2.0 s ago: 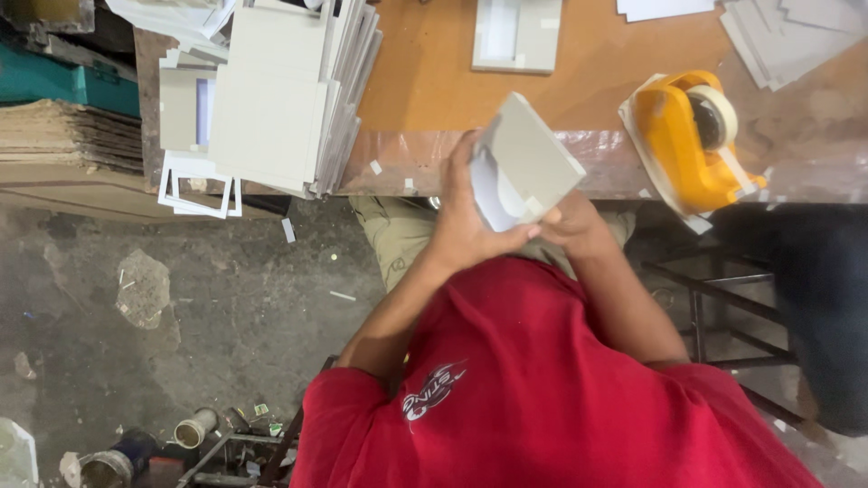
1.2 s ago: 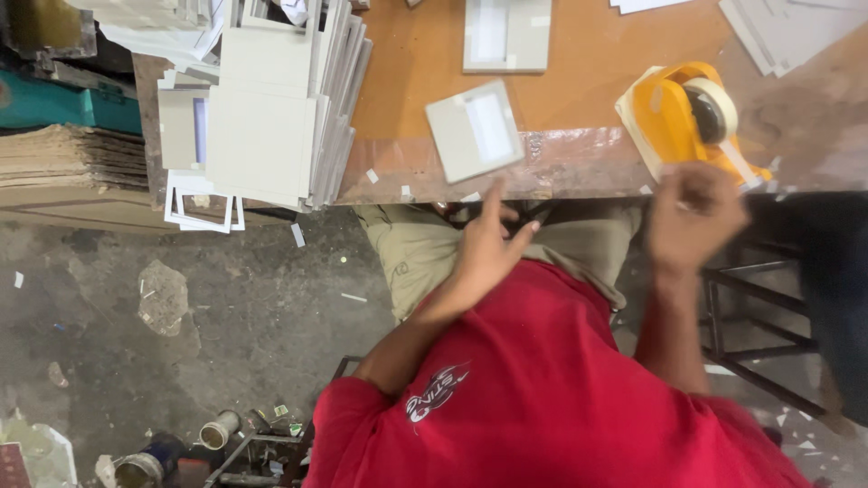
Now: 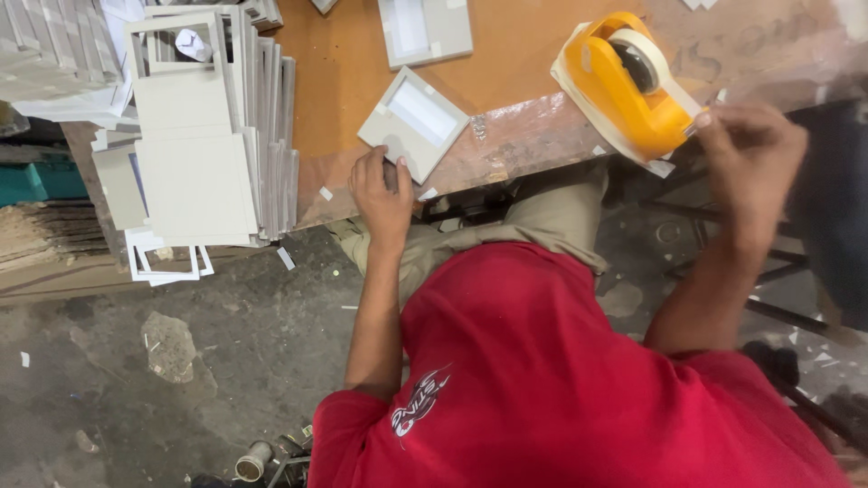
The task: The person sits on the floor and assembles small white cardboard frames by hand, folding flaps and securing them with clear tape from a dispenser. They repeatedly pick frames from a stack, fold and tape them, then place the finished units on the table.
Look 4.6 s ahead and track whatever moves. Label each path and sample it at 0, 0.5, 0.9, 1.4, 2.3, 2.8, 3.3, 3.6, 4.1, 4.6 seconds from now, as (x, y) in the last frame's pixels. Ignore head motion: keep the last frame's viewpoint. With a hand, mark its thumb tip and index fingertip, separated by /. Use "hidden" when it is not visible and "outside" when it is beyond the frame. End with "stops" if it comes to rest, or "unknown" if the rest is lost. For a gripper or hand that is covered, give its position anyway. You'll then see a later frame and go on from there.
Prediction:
small white cardboard window box: (414, 125) (415, 123) (415, 123) (421, 120) (412, 124) (412, 122) (409, 132) (409, 139) (381, 125) (389, 124)
left hand: (400, 162)/(384, 148) (401, 161)/(386, 148) (400, 162)/(386, 148) (431, 179)/(375, 115) (432, 183)/(382, 127) (433, 181)/(380, 126) (431, 181)/(359, 128) (430, 184)/(349, 144) (415, 168)/(352, 149) (407, 172)/(358, 152)
right hand: (705, 123)/(709, 118) (709, 138)/(736, 119) (716, 143)/(726, 138) (670, 176)/(674, 165) (445, 151)/(462, 117) (439, 149)/(463, 128) (444, 160)/(467, 137) (443, 161)/(467, 132) (580, 156)/(586, 145) (689, 130)/(699, 118)

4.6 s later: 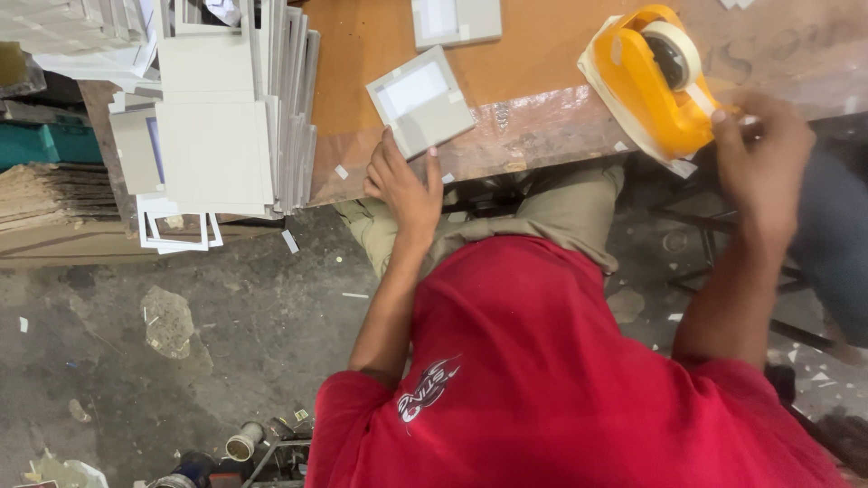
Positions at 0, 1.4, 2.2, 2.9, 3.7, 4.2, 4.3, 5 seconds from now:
small white cardboard window box: (420, 102) (439, 97) (429, 108) (422, 109) (424, 116) (422, 126) (424, 128) (388, 131)
left hand: (434, 152)/(387, 128) (448, 157)/(419, 133) (445, 162)/(394, 97) (437, 157)/(388, 99) (452, 155)/(391, 93) (451, 173)/(390, 116) (453, 177)/(389, 120) (428, 157)/(338, 131)
right hand: (725, 126)/(736, 113) (744, 162)/(747, 155) (467, 128)/(492, 89) (460, 130)/(481, 100) (464, 131)/(483, 89) (470, 147)/(467, 132) (472, 151)/(466, 128) (504, 132)/(511, 119)

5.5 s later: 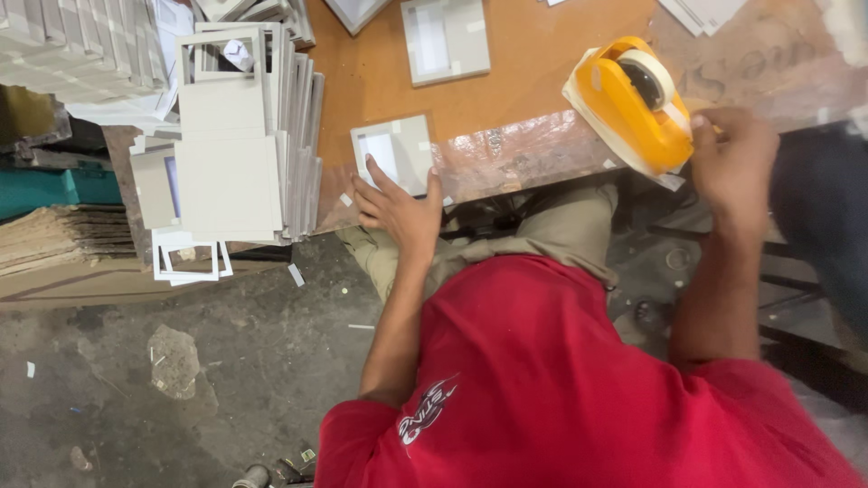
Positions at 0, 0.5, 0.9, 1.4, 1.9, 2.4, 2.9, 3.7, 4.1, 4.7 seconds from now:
small white cardboard window box: (395, 159) (395, 157) (396, 157) (395, 157) (399, 157) (441, 128) (454, 144) (459, 161) (443, 159) (423, 144)
left hand: (434, 175)/(365, 159) (435, 175)/(366, 156) (434, 177)/(372, 156) (435, 178)/(371, 159) (440, 177)/(374, 155) (457, 172)/(394, 150) (441, 204)/(420, 138) (421, 145)/(434, 127) (457, 138)/(439, 124) (473, 133)/(470, 136)
right hand: (700, 122)/(696, 115) (704, 130)/(707, 138) (709, 148)/(707, 147) (714, 154)/(715, 160) (740, 156)/(750, 154) (533, 150)/(537, 143) (532, 153)/(543, 120) (487, 115)/(492, 72) (486, 108)/(487, 73) (492, 113)/(497, 73)

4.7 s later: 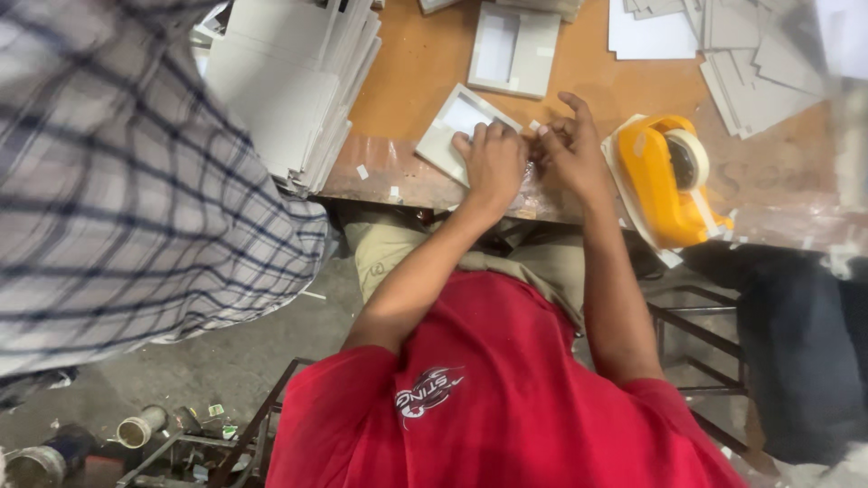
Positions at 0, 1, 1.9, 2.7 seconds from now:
small white cardboard window box: (467, 136) (469, 124) (469, 124) (502, 131)
left hand: (520, 142)/(515, 145) (520, 135)/(511, 105) (517, 135)/(514, 136) (520, 154)/(476, 77)
right hand: (543, 130)/(561, 96) (523, 121)/(550, 92) (531, 129)/(551, 99) (542, 137)/(554, 110)

